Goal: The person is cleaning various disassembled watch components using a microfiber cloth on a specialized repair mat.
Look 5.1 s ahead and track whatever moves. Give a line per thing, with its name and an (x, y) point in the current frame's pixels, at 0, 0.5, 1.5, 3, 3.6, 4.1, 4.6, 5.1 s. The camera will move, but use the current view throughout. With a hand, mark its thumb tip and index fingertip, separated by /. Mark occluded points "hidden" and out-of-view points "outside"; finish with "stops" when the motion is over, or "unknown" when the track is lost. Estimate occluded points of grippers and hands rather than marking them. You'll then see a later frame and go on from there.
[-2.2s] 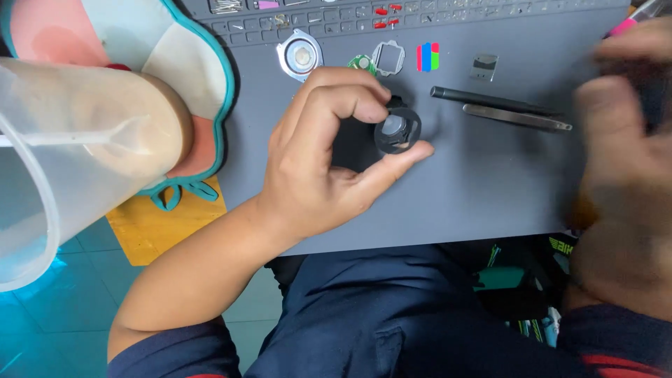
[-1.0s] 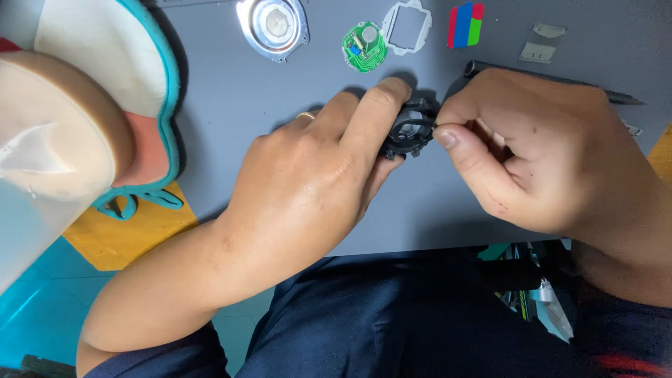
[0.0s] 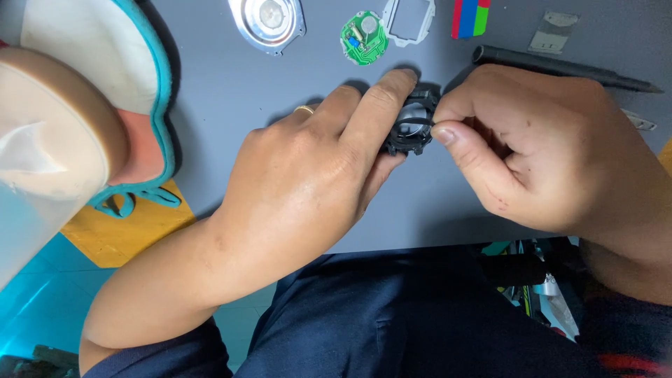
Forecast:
left hand: (406, 145)/(405, 73) (395, 135)/(394, 126) (385, 131)/(411, 120) (430, 147)/(386, 75) (412, 120)/(394, 85) (414, 116)/(393, 84) (425, 122)/(394, 79) (422, 122)/(373, 118)
right hand: (453, 120)/(454, 138) (453, 124)/(454, 135) (456, 122)/(463, 141) (438, 133)/(435, 102) (419, 141)/(428, 117) (440, 131)/(425, 128) (425, 133)/(420, 116) (429, 131)/(414, 121)

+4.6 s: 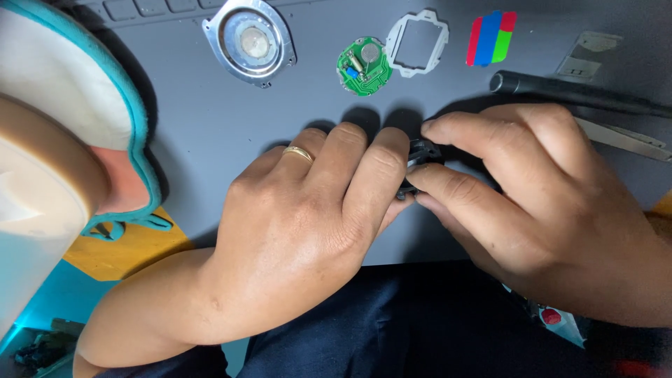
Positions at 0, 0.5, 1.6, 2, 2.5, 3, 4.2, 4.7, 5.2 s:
black watch case: (418, 167) (415, 167) (406, 156) (406, 156) (406, 156) (406, 156) (436, 266) outside outside
left hand: (425, 180)/(390, 126) (421, 186)/(366, 170) (386, 159)/(368, 104) (340, 159)/(374, 114) (428, 192)/(405, 115) (385, 272)/(412, 235) (402, 265)/(522, 268) (386, 324)/(410, 275) (413, 189)/(369, 161)
right hand: (425, 184)/(420, 162) (429, 182)/(413, 168) outside unknown

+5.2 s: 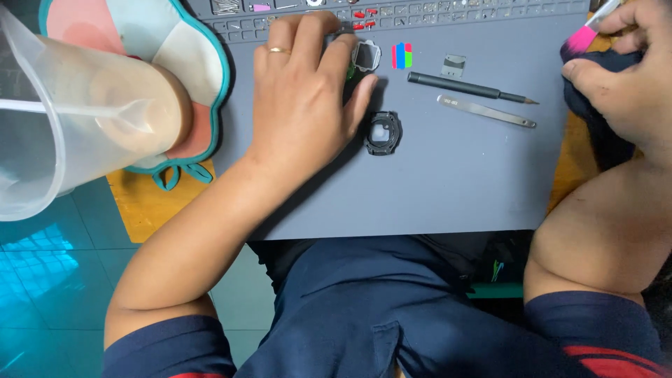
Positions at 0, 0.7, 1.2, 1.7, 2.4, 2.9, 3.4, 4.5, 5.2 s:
white plastic watch frame: (366, 56) (404, 101) (402, 162) (419, 168) (444, 177) (412, 152) (278, 97) (305, 77) (276, 64)
dark microfiber cloth: (601, 105) (620, 15) (534, 282) (384, 171) (423, 171) (400, 171) (290, 123) (280, 121) (258, 112)
pink-tipped brush: (598, 19) (612, 13) (626, 7) stops
dark precision screwdriver: (471, 89) (471, 89) (471, 89) (471, 89) (471, 89) (471, 89) (471, 89) (490, 88) (574, 58)
metal tweezers: (486, 111) (486, 111) (486, 111) (486, 111) (486, 111) (486, 111) (486, 111) (500, 99) (581, 73)
left hand: (373, 79)/(348, 45) (408, 106)/(392, 109) (398, 180)/(388, 173) (379, 185)/(381, 178) (365, 153)/(369, 160) (390, 176)/(404, 151) (268, 66)/(296, 47) (274, 23)/outside (269, 10)/outside
right hand: (567, 61)/(606, 27) outside (585, 239)/(529, 215) (429, 196)/(386, 200) (445, 179)/(469, 162) (419, 157)/(443, 152) (500, 122)/(509, 74) (485, 115)/(506, 84) (578, 85)/(591, 77)

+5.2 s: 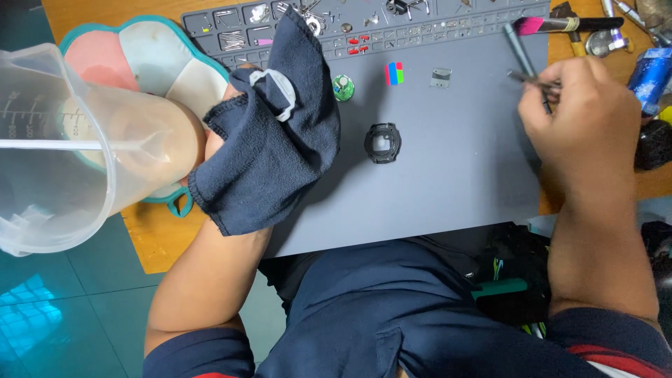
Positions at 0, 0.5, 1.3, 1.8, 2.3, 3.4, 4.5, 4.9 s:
white plastic watch frame: (273, 94) (250, 86) (412, 219) (387, 149) (393, 139) (400, 143) (400, 149) (402, 149)
dark microfiber cloth: (271, 136) (245, 141) (380, 233) (378, 176) (376, 184) (360, 173) (377, 175) (371, 165)
metal tweezers: (536, 82) (566, 71) stops
left hand: (271, 53)/(289, 7) (296, 102)/(289, 40) (394, 221)/(380, 213) (383, 161)/(364, 164) (386, 164)/(375, 158) (371, 146)/(380, 138) (379, 155)/(388, 149) (362, 136)/(392, 124)
right hand: (534, 92)/(544, 85) (403, 156)/(411, 95) (413, 146)/(409, 156) (408, 166)/(402, 148) (406, 135)/(400, 152) (412, 151)/(402, 153) (412, 150)/(412, 158) (417, 143)/(415, 155)

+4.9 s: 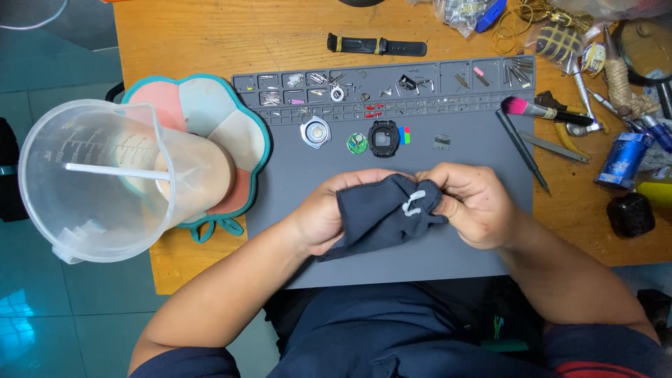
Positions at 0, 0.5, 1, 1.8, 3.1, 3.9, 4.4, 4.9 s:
white plastic watch frame: (414, 203) (408, 218) (406, 211) (405, 207) (414, 217) (401, 198) (393, 186) (394, 188)
dark microfiber cloth: (386, 213) (386, 236) (385, 217) (396, 230) (403, 228) (394, 212) (396, 216) (386, 221)
left hand: (381, 188)/(406, 181) (394, 216)/(399, 216) (395, 208)/(403, 211) (400, 233)/(397, 224) (400, 216)/(399, 217) (390, 195)/(392, 188) (386, 195)/(385, 184) (388, 197)/(390, 189)
right hand: (427, 199)/(424, 208) (419, 220)/(419, 222) (413, 202)/(425, 208) (416, 209)/(406, 204) (428, 229)/(399, 215) (407, 199)/(404, 199) (405, 187)/(407, 188) (401, 203)/(412, 206)

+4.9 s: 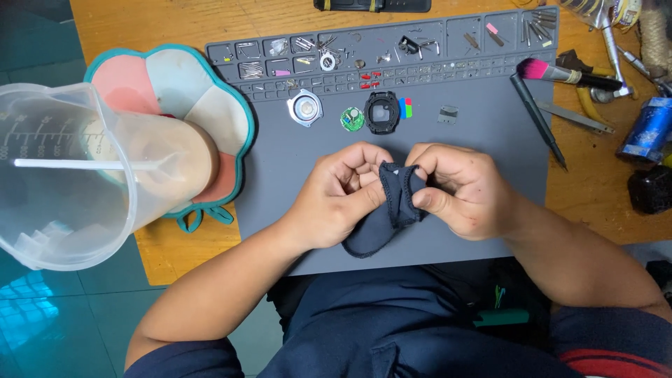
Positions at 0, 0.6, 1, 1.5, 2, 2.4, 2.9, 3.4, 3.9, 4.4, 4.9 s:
dark microfiber cloth: (386, 208) (391, 207) (388, 212) (395, 214) (391, 212) (400, 215) (394, 210) (390, 207) (392, 209) (398, 181) (401, 183)
left hand: (389, 181)/(392, 172) (388, 177)/(392, 174) (389, 178)/(393, 178) (392, 182)/(394, 171) (384, 179)/(387, 169) (395, 191)/(397, 173) (384, 188)/(397, 184) (388, 194)/(399, 192) (397, 197)/(392, 194) (384, 184)/(389, 157) (391, 184)/(393, 167)
right hand: (403, 189)/(417, 191) (408, 178)/(411, 173) (412, 186)/(410, 189) (420, 172)/(416, 187) (410, 187)/(410, 186) (414, 180)/(412, 191) (405, 183)/(410, 190) (404, 198)/(407, 194) (403, 196)/(398, 192) (403, 185)/(408, 172) (416, 170)/(415, 171)

